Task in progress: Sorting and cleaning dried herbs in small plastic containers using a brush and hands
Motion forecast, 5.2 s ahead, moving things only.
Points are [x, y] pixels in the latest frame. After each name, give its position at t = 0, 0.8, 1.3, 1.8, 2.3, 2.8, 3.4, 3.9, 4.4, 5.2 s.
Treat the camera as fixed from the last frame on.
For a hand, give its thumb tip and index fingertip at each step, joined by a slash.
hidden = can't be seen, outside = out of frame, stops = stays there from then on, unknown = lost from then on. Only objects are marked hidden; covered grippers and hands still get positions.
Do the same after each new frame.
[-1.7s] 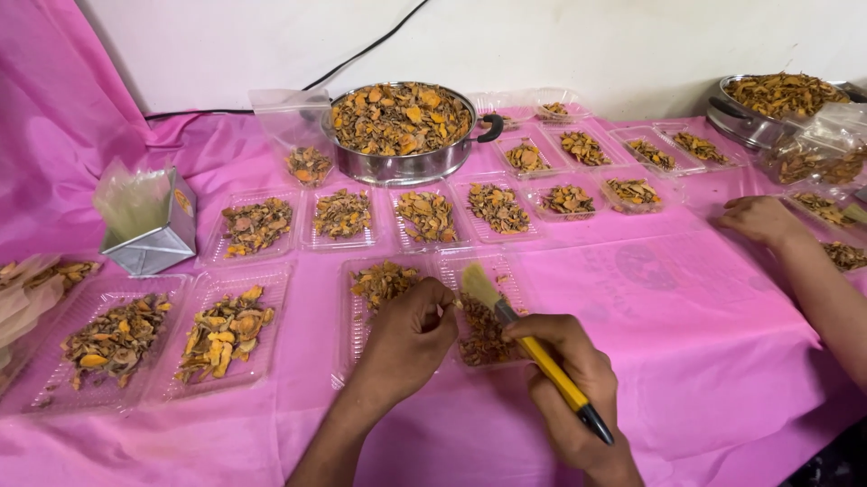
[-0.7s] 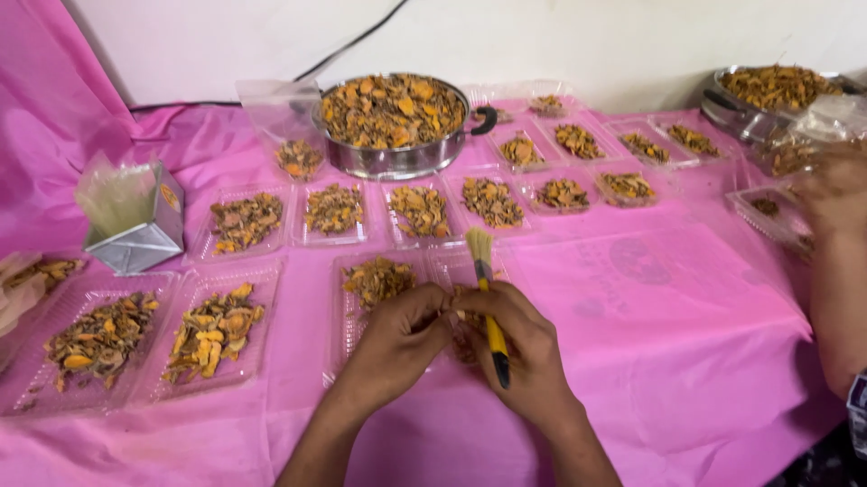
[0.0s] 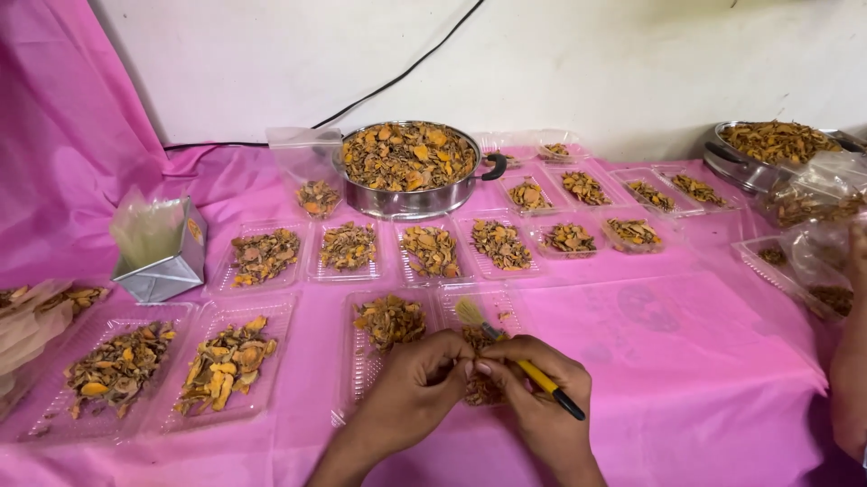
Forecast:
yellow-handled paintbrush: [522, 361] [577, 366] [567, 323] [410, 295] [383, 291] [417, 284] [517, 288] [561, 337] [557, 337] [549, 342]
left hand: [470, 363]/[470, 379] [397, 324]/[398, 339] [381, 352]/[383, 351] [357, 354]/[363, 312] [357, 340]/[355, 330] [351, 354]/[356, 330] [379, 342]/[391, 336] [476, 359]/[482, 364] [492, 350]/[480, 370] [481, 351]/[471, 369]
right hand: [484, 360]/[483, 356] [558, 350]/[546, 339] [529, 327]/[517, 306] [401, 296]/[398, 303] [376, 298]/[375, 307] [406, 294]/[413, 303] [496, 298]/[482, 298] [555, 383]/[536, 388] [558, 381]/[535, 384] [528, 387]/[529, 388]

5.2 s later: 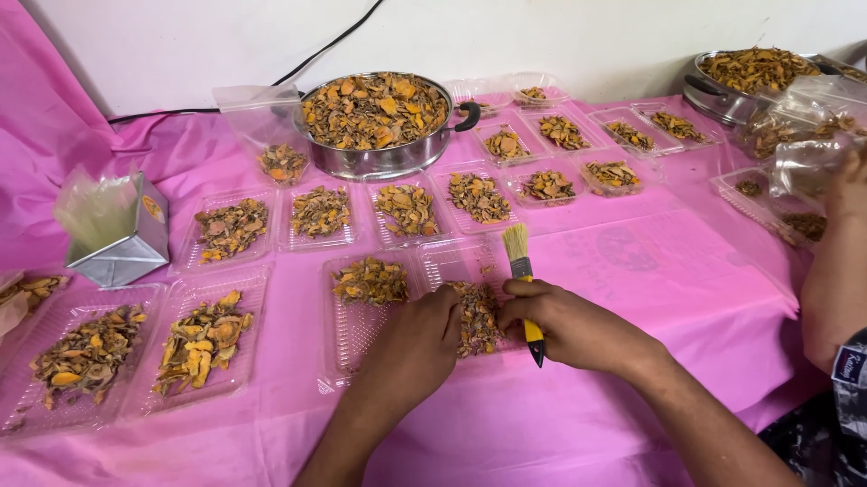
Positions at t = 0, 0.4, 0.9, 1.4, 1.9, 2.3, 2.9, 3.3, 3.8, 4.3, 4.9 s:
yellow-handled paintbrush: [526, 295] [527, 292] [524, 292] [509, 287] [510, 295] [504, 296] [514, 315] [510, 358] [523, 352] [497, 316] [506, 317]
small dried herb slice: hidden hidden [472, 307] [458, 308] [462, 310] [457, 319] [438, 296] [436, 294] [440, 293] [457, 312] [464, 314]
left hand: [457, 309]/[448, 328] [458, 310]/[448, 328] [468, 311]/[473, 325] [456, 310]/[465, 314] [457, 312]/[463, 322] [455, 333]/[454, 332] [432, 310]/[431, 318] [432, 310]/[427, 313] [435, 317]/[429, 317] [454, 321]/[451, 328] [463, 318]/[463, 330]
right hand: [507, 341]/[508, 341] [528, 330]/[510, 329] [481, 311]/[479, 303] [464, 315]/[463, 306] [464, 317]/[467, 300] [459, 328]/[467, 305] [510, 322]/[478, 302] [509, 354]/[486, 337] [517, 351]/[496, 332] [467, 322]/[460, 302] [471, 323]/[468, 317]

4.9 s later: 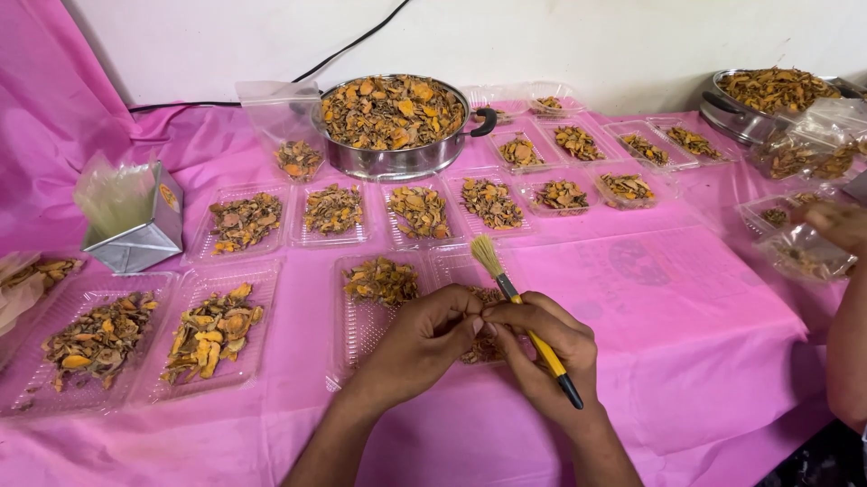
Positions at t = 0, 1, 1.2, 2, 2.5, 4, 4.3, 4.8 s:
yellow-handled paintbrush: [526, 322] [531, 367] [560, 304] [525, 290] [519, 290] [531, 306] [548, 315] [528, 357]
small dried herb slice: [482, 317] [448, 287] hidden hidden hidden hidden hidden hidden
small dried herb slice: hidden hidden hidden hidden hidden [477, 320] [460, 300] [449, 291]
left hand: [480, 320]/[480, 332] [440, 298]/[439, 306] [374, 284]/[377, 294] [386, 292]/[394, 286] [398, 293]/[406, 294] [472, 326]/[482, 331] [451, 313]/[457, 326] [435, 303]/[439, 315]
right hand: [489, 326]/[487, 320] [516, 362]/[497, 341] [537, 301]/[515, 287] [494, 326]/[491, 317] [498, 331]/[493, 322] [481, 324]/[477, 316] [538, 317]/[524, 269] [533, 360]/[511, 327]

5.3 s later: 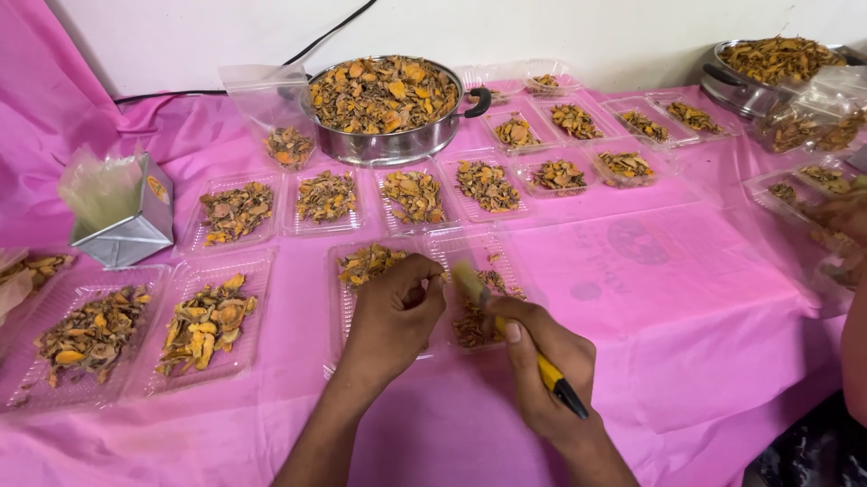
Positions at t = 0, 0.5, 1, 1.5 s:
yellow-handled paintbrush: [518, 338] [497, 292] [508, 296] [541, 326]
small dried herb slice: [444, 276] [457, 285] [470, 292] [451, 280]
left hand: [433, 287]/[440, 297] [450, 296]/[468, 300] [459, 302]/[471, 304] [446, 296]/[442, 307]
right hand: [510, 324]/[487, 311] [472, 300]/[465, 284] [472, 295]/[465, 290] [527, 323]/[530, 289]

